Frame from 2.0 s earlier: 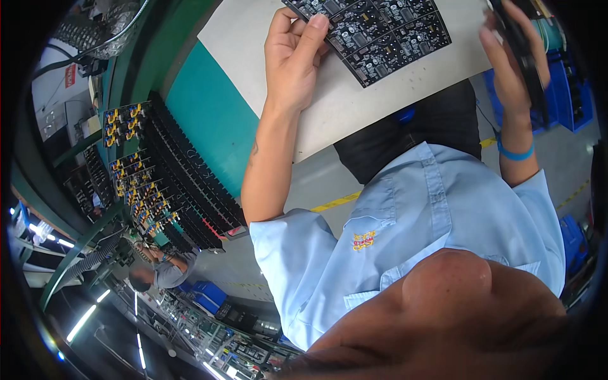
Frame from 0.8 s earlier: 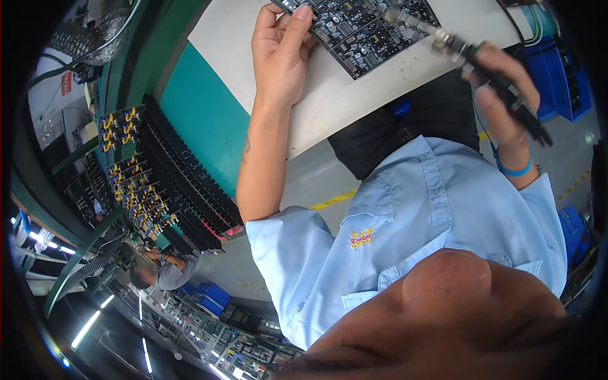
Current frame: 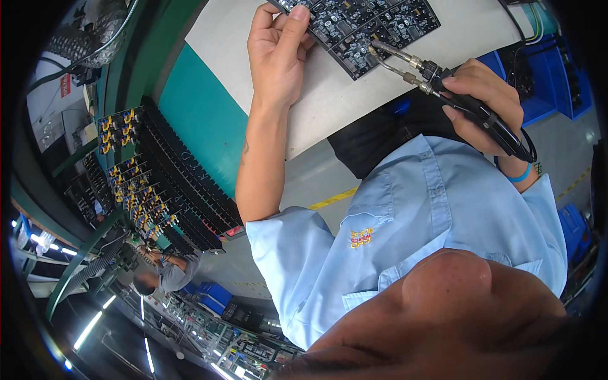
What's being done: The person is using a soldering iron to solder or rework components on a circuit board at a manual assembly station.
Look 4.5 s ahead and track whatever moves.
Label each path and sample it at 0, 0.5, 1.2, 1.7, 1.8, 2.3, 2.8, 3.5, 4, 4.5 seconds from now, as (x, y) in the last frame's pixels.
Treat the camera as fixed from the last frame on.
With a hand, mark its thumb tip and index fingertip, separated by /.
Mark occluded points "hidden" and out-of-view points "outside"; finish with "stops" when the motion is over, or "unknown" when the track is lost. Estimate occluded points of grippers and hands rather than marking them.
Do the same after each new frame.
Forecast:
black soldering iron with solder feeder: (458, 95) (467, 98) (461, 100) (510, 37) (505, 32) (468, 100) (464, 101) (511, 28) (505, 31) hidden
right hand: (455, 106)/(443, 81) (461, 113)/(457, 86) (455, 114)/(447, 89) (475, 35)/outside (465, 19)/outside (461, 116)/(455, 90) (457, 116)/(449, 90) (465, 9)/outside (471, 13)/outside unknown

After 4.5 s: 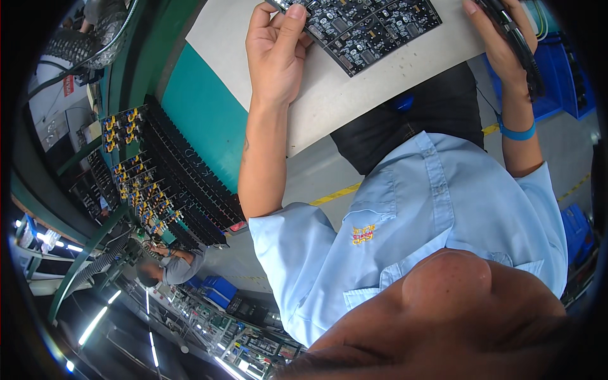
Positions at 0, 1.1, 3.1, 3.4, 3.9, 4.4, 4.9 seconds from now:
black circuit board panel: (357, 19) (367, 21) (380, 43) (381, 41) (379, 40) (369, 29) (364, 27)
black soldering iron with solder feeder: hidden (467, 34) (450, 122) (451, 122) (473, 104) (520, 52) (510, 40)
left hand: (293, 9)/outside (302, 10)/outside (349, 60)/(300, 10) (348, 58)/(301, 11) (347, 59)/(301, 9) (349, 57)/(315, 12) (347, 65)/(306, 17)

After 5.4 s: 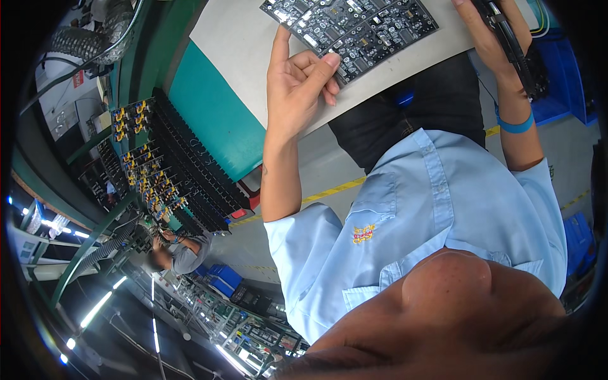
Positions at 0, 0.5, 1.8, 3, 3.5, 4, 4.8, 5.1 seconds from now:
black circuit board panel: (350, 23) (351, 14) stops
black soldering iron with solder feeder: (502, 30) (499, 29) outside outside outside outside (500, 13) (454, 4)
right hand: (463, 0)/outside outside outside outside outside outside outside outside

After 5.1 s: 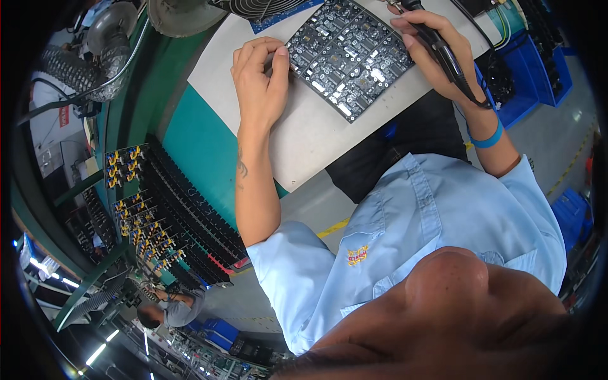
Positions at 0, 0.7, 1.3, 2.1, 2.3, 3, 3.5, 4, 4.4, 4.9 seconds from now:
black soldering iron with solder feeder: (433, 40) (446, 45) (451, 53) (451, 50) stops
left hand: (286, 51)/(284, 50) (262, 46)/(281, 38) (295, 55)/(282, 35) (274, 48)/(275, 32) (267, 48)/(271, 33) (268, 50)/(272, 37) (274, 47)/(273, 32) stops
right hand: (403, 37)/(409, 10) (407, 49)/(421, 22) (404, 52)/(417, 23) (404, 52)/(418, 21) (405, 53)/(420, 22) (404, 54)/(420, 21) (407, 54)/(425, 21) (409, 54)/(428, 21) (410, 53)/(430, 20) (416, 55)/(428, 20)

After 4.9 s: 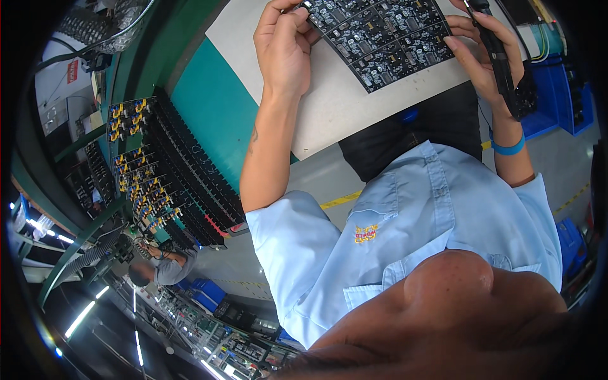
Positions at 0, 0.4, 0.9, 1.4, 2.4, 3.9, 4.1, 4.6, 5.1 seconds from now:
black soldering iron with solder feeder: (493, 47) (492, 45) (491, 41) (490, 40) (503, 45) (489, 52) (493, 26) (491, 34) (485, 36)
left hand: (302, 8)/outside (300, 10)/outside (304, 13)/outside (307, 19)/outside (330, 22)/(321, 4) (334, 23)/(322, 4) (329, 20)/(320, 2) (321, 17)/outside unknown
right hand: (455, 45)/(475, 14) (453, 45)/(473, 14) (454, 44)/(472, 15) (455, 46)/(471, 17) (476, 47)/(488, 19) (472, 65)/(475, 38) (469, 15)/outside (468, 22)/outside (457, 39)/(463, 11)

